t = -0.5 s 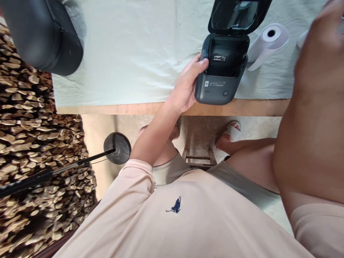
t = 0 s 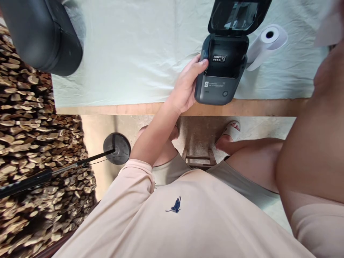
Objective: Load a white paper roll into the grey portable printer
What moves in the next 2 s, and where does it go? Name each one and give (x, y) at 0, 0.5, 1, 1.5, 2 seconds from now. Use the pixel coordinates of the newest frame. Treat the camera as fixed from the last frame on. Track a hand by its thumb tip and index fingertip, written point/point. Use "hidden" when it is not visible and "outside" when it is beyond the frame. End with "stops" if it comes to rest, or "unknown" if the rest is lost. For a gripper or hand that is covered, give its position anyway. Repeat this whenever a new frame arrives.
grey portable printer: (221, 73) (218, 75) (216, 74) (222, 74) (216, 68)
white paper roll with wide core: (266, 42) (237, 44) (220, 65) (225, 72) (210, 89)
left hand: (209, 61)/(223, 57) (210, 62)/(221, 53) (208, 61)/(218, 55) (220, 76)/(223, 59) (204, 60)/(219, 48)

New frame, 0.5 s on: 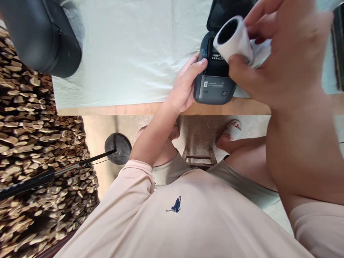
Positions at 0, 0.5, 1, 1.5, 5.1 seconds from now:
grey portable printer: (216, 75) (214, 73) (220, 73) (213, 67) (217, 74)
white paper roll with wide core: (234, 42) (217, 64) (222, 71) (208, 89) hidden
left hand: (208, 61)/(219, 52) (205, 60)/(215, 53) (217, 76)/(220, 57) (201, 59)/(216, 46) (207, 62)/(219, 50)
right hand: (244, 57)/(248, 20) (218, 76)/(217, 69) (259, 33)/outside (225, 70)/(241, 21) unknown

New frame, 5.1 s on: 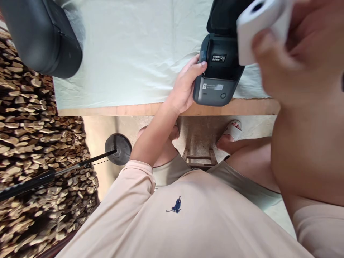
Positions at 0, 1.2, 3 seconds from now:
white paper roll with narrow core: hidden (223, 71) (224, 64)
left hand: (207, 62)/(219, 51) (215, 83)/(220, 57) (210, 68)/(219, 57)

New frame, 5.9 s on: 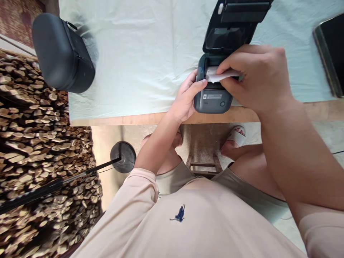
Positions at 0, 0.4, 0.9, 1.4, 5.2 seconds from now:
white paper roll with wide core: (220, 74) (216, 81) (216, 85) (204, 103) hidden
left hand: (206, 80)/(212, 72) (209, 86)/(211, 75) (209, 92)/(211, 69) (201, 79)/(210, 74) (201, 78)/(213, 62)
right hand: (229, 79)/(219, 73) (232, 74)/(227, 66) (241, 68)/(240, 42) (221, 86)/(227, 47) (304, 21)/outside

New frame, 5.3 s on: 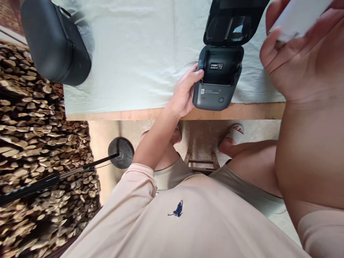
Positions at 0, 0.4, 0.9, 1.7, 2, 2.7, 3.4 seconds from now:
white paper roll with narrow core: (298, 17) (282, 23) (257, 31) (219, 67) (213, 72) (218, 78) (211, 91)
left hand: (203, 72)/(216, 55) (203, 72)/(213, 56) (203, 71)/(214, 58) (203, 71)/(215, 59) (208, 74)/(212, 67) (212, 90)/(212, 60) (197, 70)/(211, 68)

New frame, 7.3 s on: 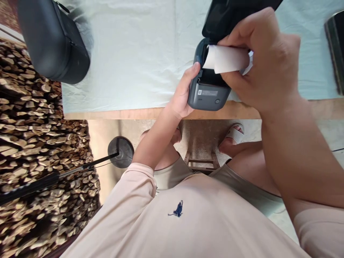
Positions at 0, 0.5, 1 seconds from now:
grey portable printer: (212, 80) (210, 72) (222, 75)
white paper roll with wide core: (228, 59) (210, 67) (222, 73)
left hand: (198, 63)/(220, 67) (192, 60)/(216, 61) (213, 91)/(210, 54)
right hand: (232, 71)/(229, 46) (210, 89)/(209, 80) unknown

